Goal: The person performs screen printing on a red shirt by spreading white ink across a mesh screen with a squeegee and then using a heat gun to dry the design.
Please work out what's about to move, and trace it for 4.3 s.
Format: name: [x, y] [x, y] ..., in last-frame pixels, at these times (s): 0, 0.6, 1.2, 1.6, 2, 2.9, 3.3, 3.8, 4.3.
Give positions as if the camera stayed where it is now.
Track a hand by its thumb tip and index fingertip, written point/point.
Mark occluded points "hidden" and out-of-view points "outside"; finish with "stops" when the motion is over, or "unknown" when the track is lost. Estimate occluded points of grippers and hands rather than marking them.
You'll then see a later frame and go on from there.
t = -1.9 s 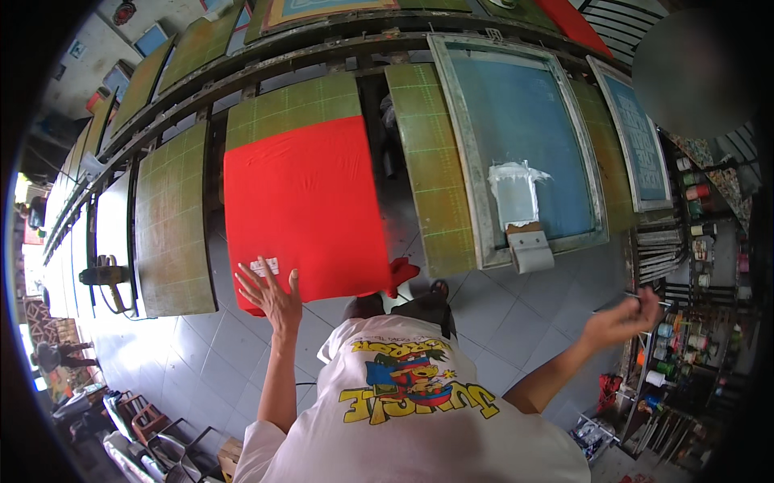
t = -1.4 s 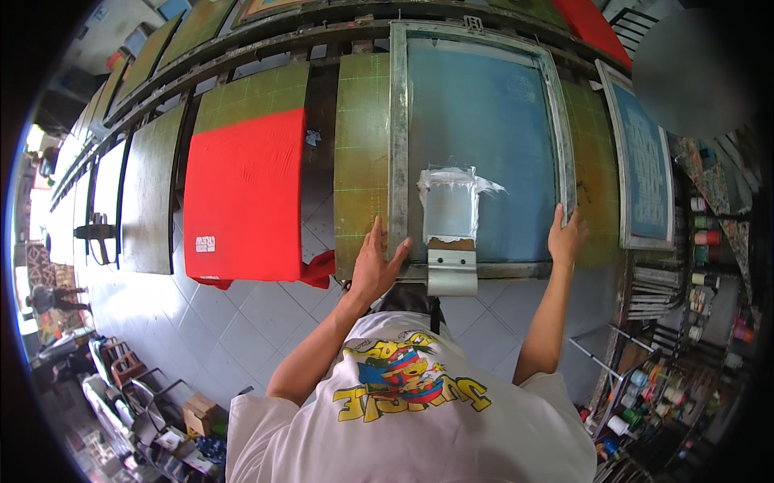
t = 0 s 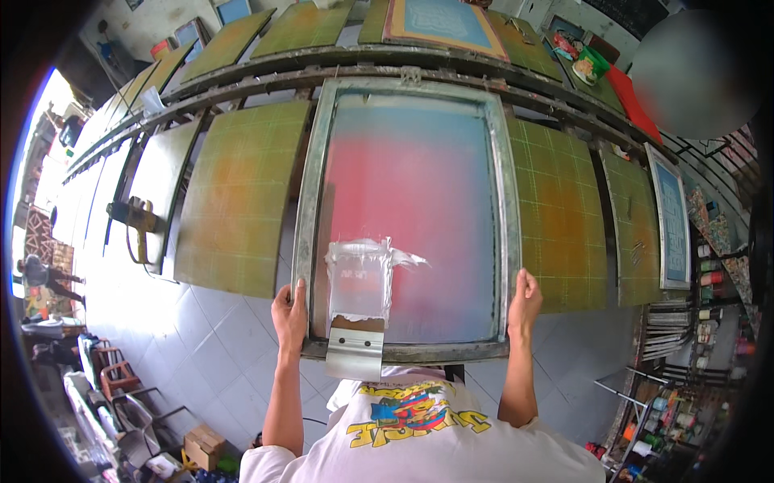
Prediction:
metal-framed blue mesh screen with white ink patch: [409, 215] [389, 217] [390, 218] [392, 218] [381, 219] [376, 226] [375, 223] stops
metal-handled squeegee: [356, 347] [356, 347] [356, 347] [356, 316] [362, 260] [356, 312] [353, 321] [355, 309] [343, 303]
left hand: [301, 284]/[304, 293] [294, 271]/[291, 288] [297, 271]/[296, 285] [309, 265]/[306, 258] [309, 280]/[306, 268] stops
right hand: [523, 270]/[517, 273] [507, 259]/[503, 267] [365, 337]/[373, 300] [348, 326]/[342, 310] [360, 273]/[352, 255] [354, 320]/[344, 305] [353, 332]/[343, 317] [354, 319]/[346, 303] [354, 311]/[343, 295]

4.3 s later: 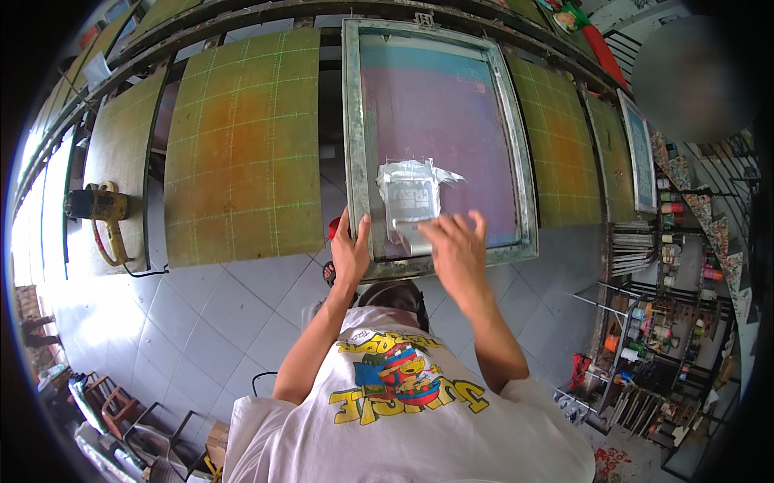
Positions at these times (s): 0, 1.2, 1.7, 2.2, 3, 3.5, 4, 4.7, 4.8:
metal-framed blue mesh screen with white ink patch: [438, 145] [439, 148] [439, 149] [450, 157] [575, 150] [572, 134] [573, 136] [583, 132] [583, 132]
metal-handled squeegee: [417, 234] [595, 208] stops
left hand: [366, 216]/[354, 206] [362, 217]/[345, 206] [351, 213]/[335, 208] [368, 229]/[345, 220] [556, 198]/[543, 181] [566, 186]/[551, 173] [565, 183]/[553, 169] [461, 271]/[455, 270] [416, 307]/[412, 304]
right hand: [437, 239]/[424, 224] [440, 284]/[444, 244] [532, 205]/[530, 213] [545, 217]/[536, 234] [624, 209]/[614, 217] [623, 175]/[615, 185] [616, 176]/[612, 182] [575, 170]/[580, 157] [552, 180]/[555, 166]

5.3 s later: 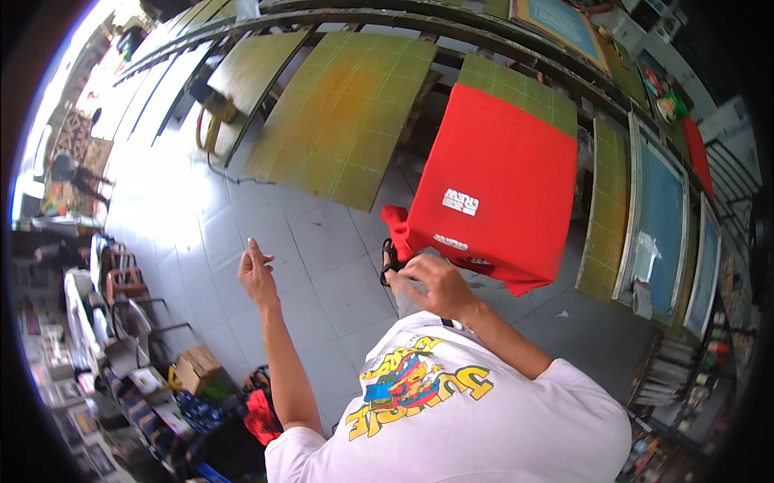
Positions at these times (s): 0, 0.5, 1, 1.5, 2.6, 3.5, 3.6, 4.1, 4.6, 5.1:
yellow heat gun: [215, 103] [215, 103] [215, 103] [345, 151] [470, 152] [459, 128] [460, 126] [453, 126] [456, 129] [470, 138]
left hand: [251, 242]/[264, 256] [193, 145]/[177, 148] [206, 120]/[210, 130] [306, 152]/[322, 176] [424, 191]/[439, 176] [426, 191]/[439, 171] [427, 191]/[440, 171] [428, 193]/[440, 172] [427, 193]/[440, 175] [426, 203]/[436, 193]
right hand: [405, 285]/[406, 274] [324, 217]/[329, 206] [296, 187]/[310, 180] [314, 181]/[322, 176] [457, 237]/[457, 240] [460, 215]/[465, 219] [459, 216]/[464, 219] [462, 220]/[464, 224] [464, 226]/[467, 228] [472, 235]/[476, 237]

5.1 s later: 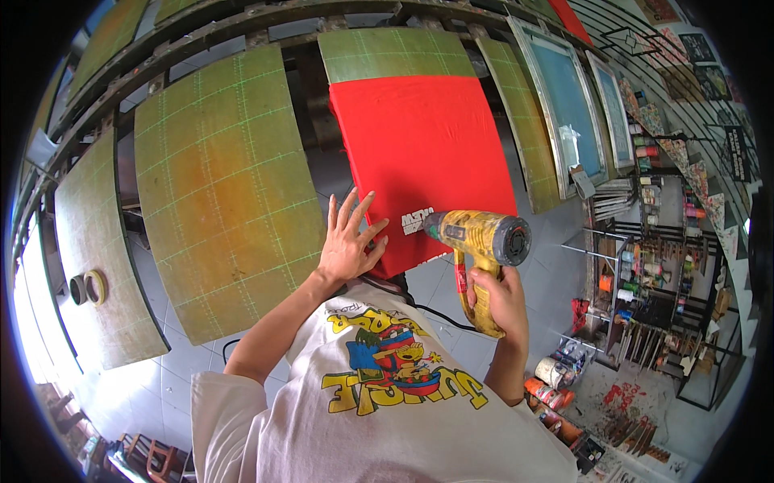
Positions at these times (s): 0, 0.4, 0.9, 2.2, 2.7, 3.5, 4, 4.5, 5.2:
left hand: [382, 240]/[384, 224] [381, 241]/[383, 222] [382, 242]/[383, 221] [380, 237]/[368, 197] [382, 242]/[382, 212] [380, 237]/[374, 203] [378, 234]/[367, 197] [374, 232]/[353, 195] [369, 233]/[343, 196]
right hand: [473, 271]/[472, 265] [475, 272]/[472, 270] [477, 271]/[476, 269] [477, 263]/[474, 263] [482, 257]/[480, 256] [484, 269]/[482, 269] [479, 272]/[475, 272] [467, 275]/[464, 272] [475, 261]/[471, 261]

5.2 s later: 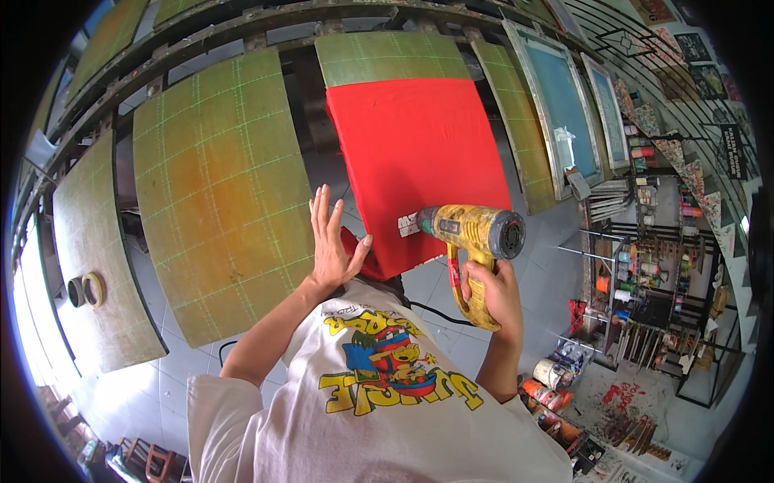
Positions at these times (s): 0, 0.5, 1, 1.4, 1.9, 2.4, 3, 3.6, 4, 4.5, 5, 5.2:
yellow heat gun: [472, 228] [474, 228] [493, 246] [475, 287] [339, 374] [215, 386] [82, 284] [85, 289] stops
left hand: [366, 234]/[340, 198] [360, 237]/[369, 230] [358, 227]/[357, 216] [399, 302]/[392, 289] [308, 386]/[332, 364] [201, 404]/[207, 389] [91, 275]/[77, 273] [109, 284]/[85, 307] [286, 251]/[268, 238] [507, 246]/[503, 243] [552, 210]/[545, 209] [545, 198]/[538, 199]
right hand: [470, 261]/[467, 262] [475, 260]/[474, 263] [493, 280]/[489, 278] [479, 324]/[470, 303] [355, 394]/[337, 388] [250, 409]/[236, 380] [227, 373]/[240, 329] [374, 364]/[397, 342] [475, 352]/[492, 337] [528, 306]/[540, 297] [568, 196]/[571, 186] [563, 187]/[563, 180]

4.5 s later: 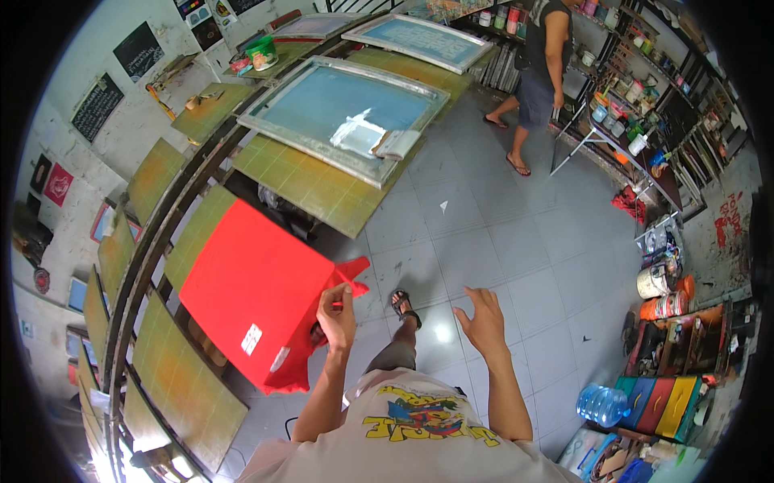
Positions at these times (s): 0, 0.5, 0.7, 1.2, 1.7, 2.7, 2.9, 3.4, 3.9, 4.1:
metal-handled squeegee: [397, 144] [395, 142] [391, 146] [394, 126] [391, 138] [390, 112] [391, 108] [467, 101] [555, 100] [568, 91]
left hand: [348, 290]/[347, 289] [388, 201]/[383, 208] [377, 198]/[374, 206] [385, 185]/[387, 196] [391, 158]/[386, 165] [403, 132]/[394, 124] [415, 135]/[403, 122] [452, 123]/[446, 123] [539, 107]/[535, 106] [553, 96]/[549, 95]
right hand: [455, 312]/[465, 289] [407, 164]/[399, 154] [401, 161]/[394, 155] [408, 129]/[400, 129] [405, 141]/[394, 145] [395, 140]/[395, 140] [402, 129]/[398, 130] [479, 111]/[477, 112] [559, 111]/[558, 112] [572, 101]/[572, 100]

